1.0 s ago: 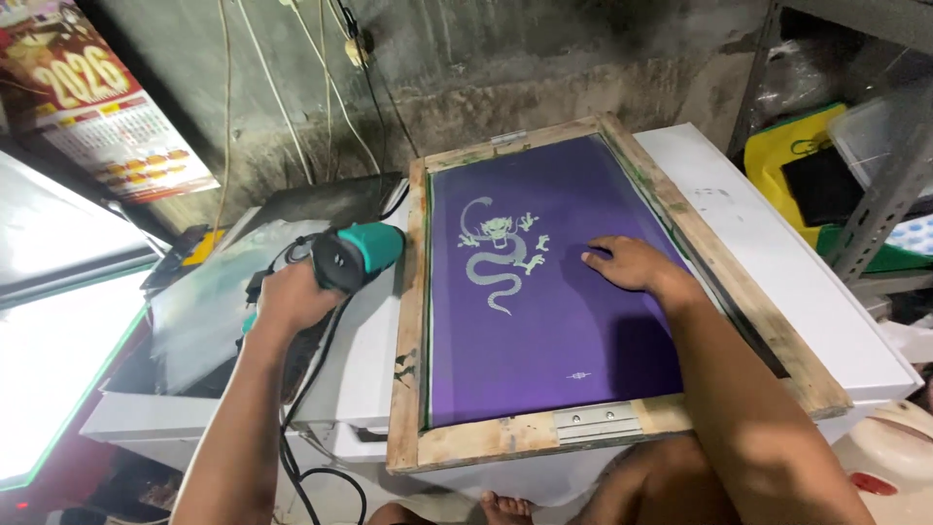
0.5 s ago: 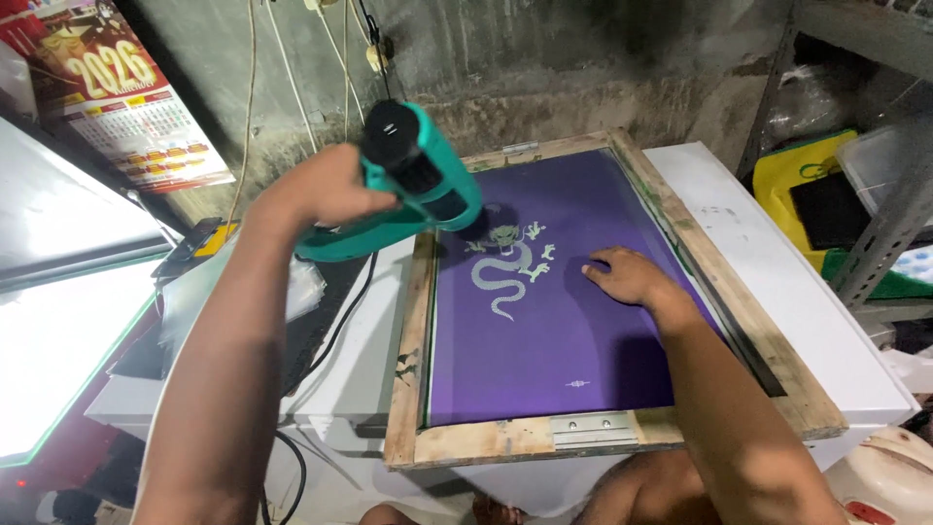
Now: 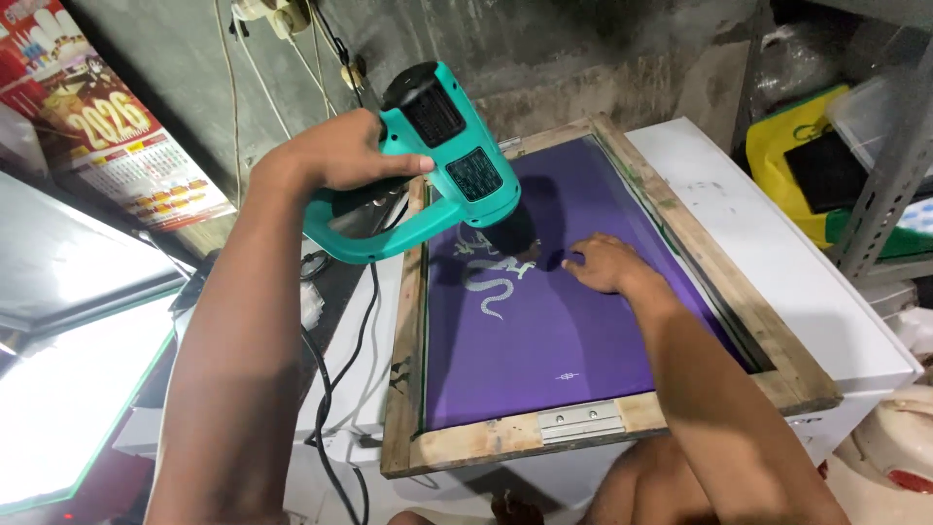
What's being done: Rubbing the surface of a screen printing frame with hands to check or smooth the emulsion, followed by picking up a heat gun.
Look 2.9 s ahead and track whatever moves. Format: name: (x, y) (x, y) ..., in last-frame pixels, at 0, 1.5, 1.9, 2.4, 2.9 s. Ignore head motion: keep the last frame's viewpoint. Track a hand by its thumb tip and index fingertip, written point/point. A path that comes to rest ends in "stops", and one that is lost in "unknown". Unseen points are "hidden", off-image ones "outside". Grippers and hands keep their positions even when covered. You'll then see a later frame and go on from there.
teal and black heat gun: (445, 168) (480, 143) (545, 177) (619, 126) (619, 114)
left hand: (422, 169)/(362, 182) (481, 153)/(495, 169) (485, 194)/(514, 194) (451, 270)/(442, 249) (491, 439)/(478, 457)
right hand: (563, 258)/(572, 247) (473, 94)/(460, 163) (533, 176)/(529, 190) (617, 106)/(610, 151) (619, 100)/(621, 144)

